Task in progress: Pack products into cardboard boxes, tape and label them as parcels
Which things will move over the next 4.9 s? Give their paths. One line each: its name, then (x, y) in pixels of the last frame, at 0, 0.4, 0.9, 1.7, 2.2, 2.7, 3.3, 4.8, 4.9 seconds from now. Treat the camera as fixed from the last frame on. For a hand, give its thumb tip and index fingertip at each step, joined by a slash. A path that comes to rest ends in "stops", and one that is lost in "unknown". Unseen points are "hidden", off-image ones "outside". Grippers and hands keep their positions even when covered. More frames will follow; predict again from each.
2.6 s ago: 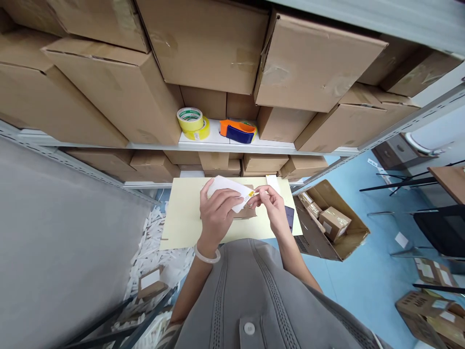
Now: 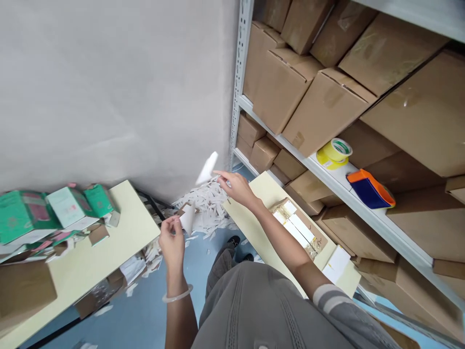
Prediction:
white shipping label: (186, 221) (208, 215) (256, 214) (279, 229) (280, 229) (280, 231) (275, 236) outside outside
white label backing paper: (207, 168) (165, 193) hidden hidden hidden hidden hidden hidden hidden
taped cardboard parcel: (298, 230) (298, 230) (298, 230) (298, 230) (298, 230) (298, 230) (286, 229) outside outside
left hand: (178, 220)/(179, 219) (204, 213)/(203, 211) (272, 214)/(272, 209) (294, 224)/(289, 226) (293, 224)/(288, 224) (290, 223)/(294, 215) (288, 225)/(292, 212) outside outside
right hand: (221, 183)/(215, 179) (218, 225)/(215, 216) (284, 222)/(282, 220) (316, 242)/(317, 245) (310, 241)/(310, 242) (310, 249)/(318, 240) (307, 249)/(315, 241) outside outside

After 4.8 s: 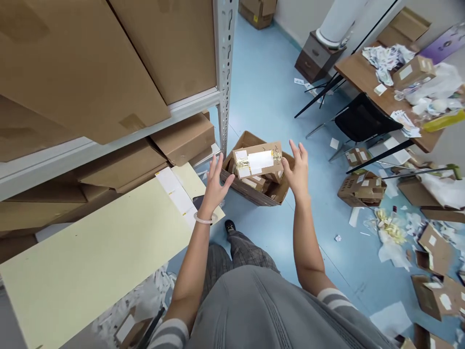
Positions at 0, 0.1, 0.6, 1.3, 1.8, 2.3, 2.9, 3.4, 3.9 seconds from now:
left hand: (234, 176)/(222, 155) (223, 184)/(210, 166) (173, 242)/(155, 235) (124, 275)/(111, 264) (47, 336)/(28, 324) outside outside outside outside
right hand: (283, 160)/(289, 143) (281, 168)/(285, 153) (243, 184)/(242, 173) (192, 227)/(193, 215) (120, 280)/(116, 265) (143, 287)/(135, 280) (153, 336)/(148, 331) outside outside

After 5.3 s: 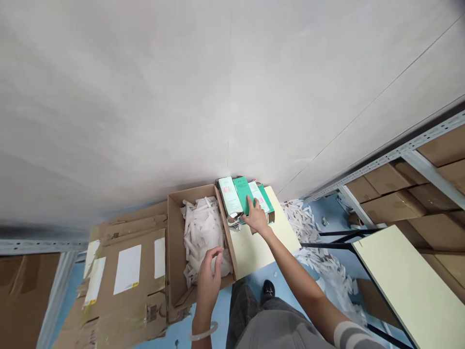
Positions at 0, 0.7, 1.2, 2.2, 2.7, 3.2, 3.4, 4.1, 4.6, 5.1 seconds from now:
green and pink product box: (243, 193) (244, 195) (258, 199) (429, 328) outside (461, 311) (460, 308) outside outside outside
left hand: (220, 256)/(222, 251) (251, 261)/(248, 256) (257, 250)/(254, 245) (446, 347)/(420, 318) outside outside/(462, 304) (464, 299)/(459, 298) outside outside outside
right hand: (245, 215)/(248, 197) (250, 218)/(252, 196) (270, 210)/(271, 199) outside outside outside outside/(464, 307) outside outside/(460, 303) outside

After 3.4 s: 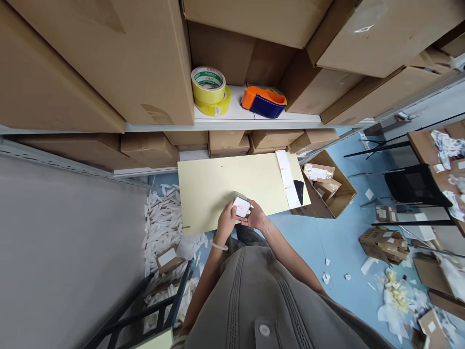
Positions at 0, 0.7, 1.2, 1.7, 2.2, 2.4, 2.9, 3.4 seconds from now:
green and pink product box: (241, 207) (246, 202) (243, 200) (246, 190) (245, 182) stops
left hand: (235, 207)/(236, 199) (240, 202)/(241, 195) (236, 195)/(237, 194) (231, 189)/(237, 197) (239, 195)/(243, 189) (240, 195)/(247, 189) (239, 194)/(243, 183) (246, 193)/(249, 190)
right hand: (248, 201)/(241, 207) (251, 196)/(245, 201) (248, 193)/(238, 204) (253, 183)/(247, 193) (244, 183)/(251, 182) (248, 183)/(253, 182) (253, 187)/(254, 177) (252, 185)/(246, 180)

